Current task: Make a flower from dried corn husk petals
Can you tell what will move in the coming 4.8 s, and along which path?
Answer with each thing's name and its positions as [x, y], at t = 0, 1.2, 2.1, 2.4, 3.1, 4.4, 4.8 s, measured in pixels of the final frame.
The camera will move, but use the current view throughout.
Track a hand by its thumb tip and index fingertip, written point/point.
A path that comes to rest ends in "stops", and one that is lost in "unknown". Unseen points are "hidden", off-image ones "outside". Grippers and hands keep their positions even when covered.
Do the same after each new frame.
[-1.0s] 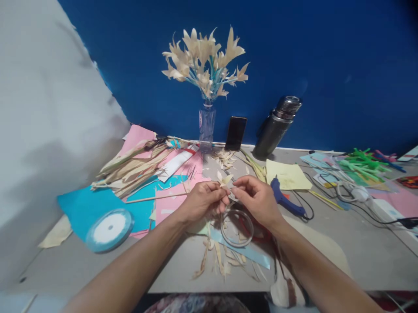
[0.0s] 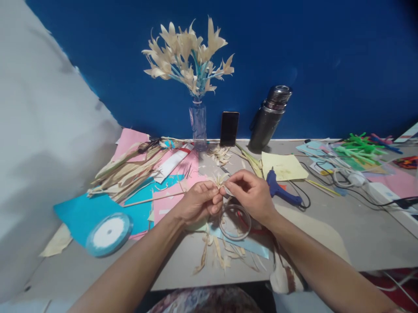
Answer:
left hand: [222, 190]/[224, 194] [226, 192]/[221, 204] [220, 188]/[219, 196] [222, 188]/[221, 194] [225, 189]/[224, 201] stops

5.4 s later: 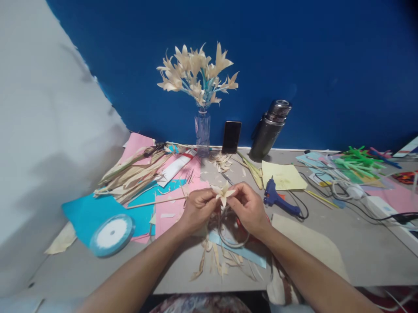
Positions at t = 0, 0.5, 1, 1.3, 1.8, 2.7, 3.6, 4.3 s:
small corn husk flower: [223, 194] [225, 195] [211, 181] [216, 186] [219, 187] [220, 188] [226, 189] [226, 192]
left hand: [220, 198]/[220, 210] [217, 198]/[220, 209] [214, 186]/[216, 194] [209, 186]/[214, 191] [223, 192]/[222, 199] [229, 195]/[224, 205] [226, 196]/[231, 207] [225, 197]/[230, 207]
right hand: [229, 196]/[231, 197] [232, 195]/[228, 196] [225, 197]/[225, 198] [229, 199]/[234, 204] [229, 189]/[230, 194] [226, 195]/[223, 198] [226, 196]/[222, 198] [226, 201]/[223, 203]

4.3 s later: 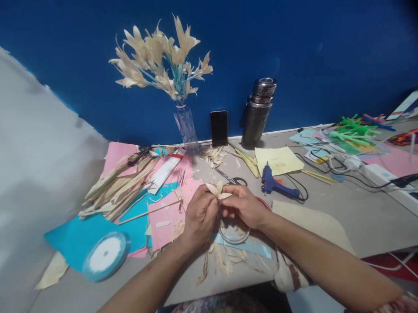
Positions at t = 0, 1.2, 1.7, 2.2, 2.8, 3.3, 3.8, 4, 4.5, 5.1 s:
small corn husk flower: [218, 191] [218, 197] [218, 196] [214, 191] [212, 191] [214, 191] [218, 195] [217, 195] [208, 184] [211, 187]
left hand: [217, 197]/[225, 206] [214, 198]/[220, 203] [214, 198]/[221, 204] [206, 191]/[212, 193] [214, 194]/[213, 201] [213, 195]/[218, 201] [213, 197]/[219, 204] [213, 199]/[220, 204] [213, 192]/[213, 189] [218, 196]/[216, 199]
right hand: [219, 201]/[216, 203] [221, 199]/[222, 200] [221, 198]/[223, 198] [227, 198]/[226, 195] [224, 197]/[223, 198] [224, 194]/[220, 196] [224, 200]/[218, 194] [224, 201]/[218, 194] [221, 197]/[215, 195] [226, 190]/[226, 197]

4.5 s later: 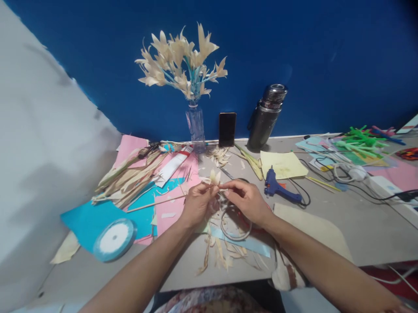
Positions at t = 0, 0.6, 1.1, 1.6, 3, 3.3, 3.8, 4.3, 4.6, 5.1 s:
small corn husk flower: [215, 181] [218, 184] [213, 180] [218, 184] [220, 184] [218, 183] [220, 184] [224, 187] stops
left hand: [220, 188]/[218, 186] [224, 192]/[221, 196] [219, 186]/[220, 186] [226, 193]/[224, 196] [220, 188]/[223, 195] [216, 188]/[220, 195] [219, 190]/[221, 204] [230, 195]/[227, 204] [225, 197]/[226, 206] [227, 197]/[227, 206]
right hand: [226, 194]/[221, 191] [230, 188]/[231, 195] [226, 191]/[219, 192] [226, 193]/[223, 201] [233, 182]/[230, 183] [231, 187]/[227, 189] [232, 193]/[227, 188] [232, 192]/[228, 191] [231, 192]/[229, 192] [232, 192]/[231, 194]

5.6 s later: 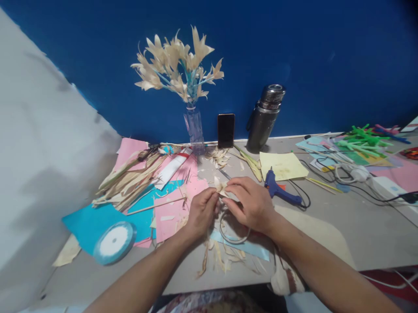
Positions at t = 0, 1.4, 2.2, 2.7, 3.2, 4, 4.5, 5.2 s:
small corn husk flower: [221, 188] [225, 193] [226, 194] [228, 196] [225, 195] [230, 197] [229, 196] [220, 192]
left hand: [219, 193]/[221, 203] [226, 196]/[225, 203] [225, 195]/[227, 195] [227, 197]/[227, 198] [228, 197]/[227, 205] [229, 199]/[229, 201] [229, 200]/[228, 202] [222, 193]/[218, 197]
right hand: [228, 198]/[226, 193] [230, 191]/[230, 197] [231, 188]/[236, 196] [232, 187]/[233, 190] [229, 192]/[228, 192] [232, 188]/[235, 194] [232, 189]/[234, 195] [225, 196]/[226, 196]

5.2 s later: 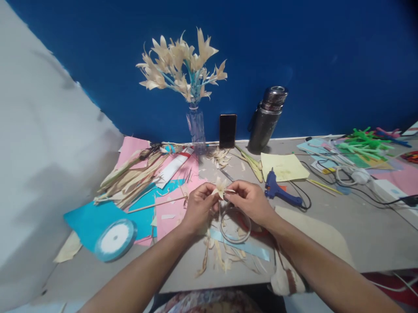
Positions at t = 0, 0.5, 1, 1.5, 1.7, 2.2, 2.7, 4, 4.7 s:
small corn husk flower: [221, 191] [225, 193] [224, 192] [225, 191] [223, 193] [225, 193] [225, 191] [220, 191] [214, 184]
left hand: [223, 191]/[219, 195] [224, 196]/[223, 197] [225, 196]/[224, 199] [226, 197]/[226, 201] [225, 199]/[222, 204] [223, 196]/[221, 203] [225, 195]/[223, 200] [218, 193]/[218, 196] [205, 186]/[207, 188]
right hand: [226, 194]/[227, 195] [229, 196]/[227, 196] [229, 197]/[228, 197] [229, 196]/[229, 196] [229, 199]/[228, 198] [227, 197]/[228, 196] [228, 197]/[228, 196] [225, 194]/[224, 196] [231, 193]/[237, 197]

